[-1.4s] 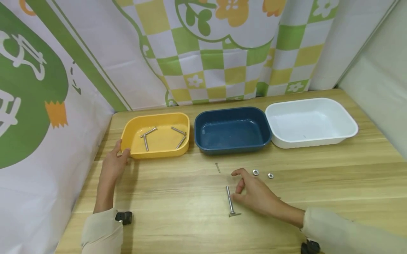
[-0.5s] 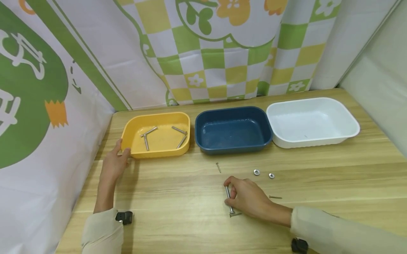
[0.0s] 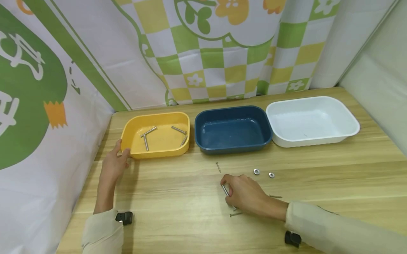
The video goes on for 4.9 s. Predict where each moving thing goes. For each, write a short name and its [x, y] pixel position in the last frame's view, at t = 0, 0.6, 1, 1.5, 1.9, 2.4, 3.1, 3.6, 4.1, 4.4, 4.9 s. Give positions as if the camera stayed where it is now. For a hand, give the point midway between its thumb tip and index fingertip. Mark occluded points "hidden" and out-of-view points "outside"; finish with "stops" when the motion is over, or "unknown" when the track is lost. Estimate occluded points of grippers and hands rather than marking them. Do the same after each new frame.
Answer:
large silver bolt: [228, 196] [222, 178] [210, 157] [189, 144] [181, 138] [177, 135] [181, 131] stops
left hand: [128, 143] [128, 143] [128, 143] [128, 142] [127, 142] [128, 141] [128, 142] [124, 142] [149, 139] [178, 136] [203, 135]
right hand: [228, 190] [220, 171] [208, 151] [188, 139] [181, 133] [181, 131] [176, 134] [184, 133] [205, 135] [222, 140] [247, 149]

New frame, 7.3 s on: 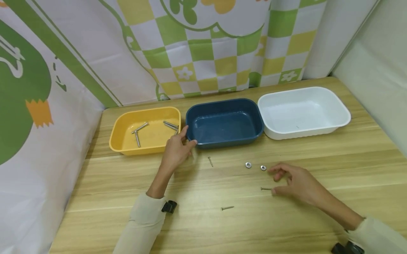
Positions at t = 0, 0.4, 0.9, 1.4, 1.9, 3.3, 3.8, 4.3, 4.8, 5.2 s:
small thin screw: [267, 189] [267, 189] [267, 190] [259, 181] [249, 160] hidden [225, 124] stops
right hand: [271, 181] [270, 187] [270, 189] [262, 181] [253, 160] [245, 129] [249, 137] [255, 160] [258, 176] [256, 187]

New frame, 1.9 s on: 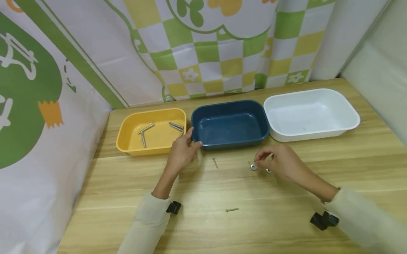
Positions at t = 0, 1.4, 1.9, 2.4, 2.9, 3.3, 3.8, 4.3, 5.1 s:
small thin screw: [254, 162] hidden [228, 125] stops
right hand: [258, 162] [250, 131] [255, 139] [261, 163] [263, 178] [261, 189] [250, 199] [239, 204] [235, 211]

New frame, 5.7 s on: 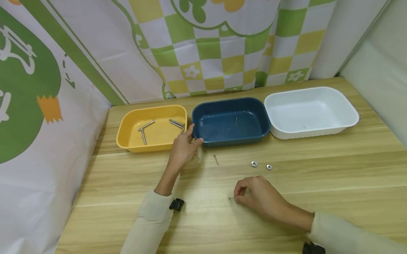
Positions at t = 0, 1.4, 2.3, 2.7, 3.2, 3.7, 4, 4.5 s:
small thin screw: [234, 198] [248, 133] hidden hidden hidden hidden hidden hidden
right hand: [239, 196] [251, 132] [258, 137] [255, 147] [243, 155] [232, 158] [226, 158] [218, 159]

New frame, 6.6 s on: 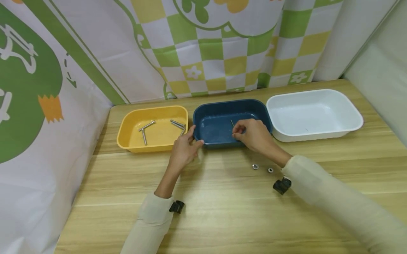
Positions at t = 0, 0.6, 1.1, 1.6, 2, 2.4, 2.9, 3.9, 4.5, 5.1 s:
silver hex nut: [255, 167] [255, 167] [255, 167] [255, 167] [255, 167] [255, 167] [255, 167] [256, 167] [257, 167] [270, 150]
left hand: [202, 132] [201, 132] [207, 136] [224, 144] [227, 149] [230, 157] [245, 162] [257, 169] [260, 169] [272, 151]
right hand: [235, 135] [248, 125] [280, 116] [339, 101] [360, 102] [364, 110] [361, 113] stops

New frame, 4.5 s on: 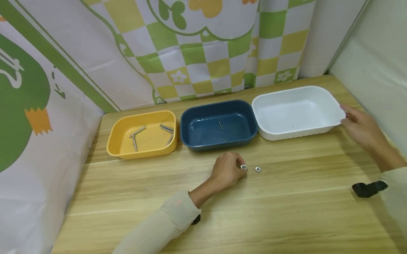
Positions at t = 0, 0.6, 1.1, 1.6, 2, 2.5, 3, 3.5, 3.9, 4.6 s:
silver hex nut: [244, 167] [254, 150] [272, 127] [274, 124] [271, 125] [268, 126] [265, 128] stops
left hand: [246, 168] [256, 151] [274, 129] [279, 125] [278, 125] [275, 128] [265, 141] [253, 161] [256, 168] [260, 170]

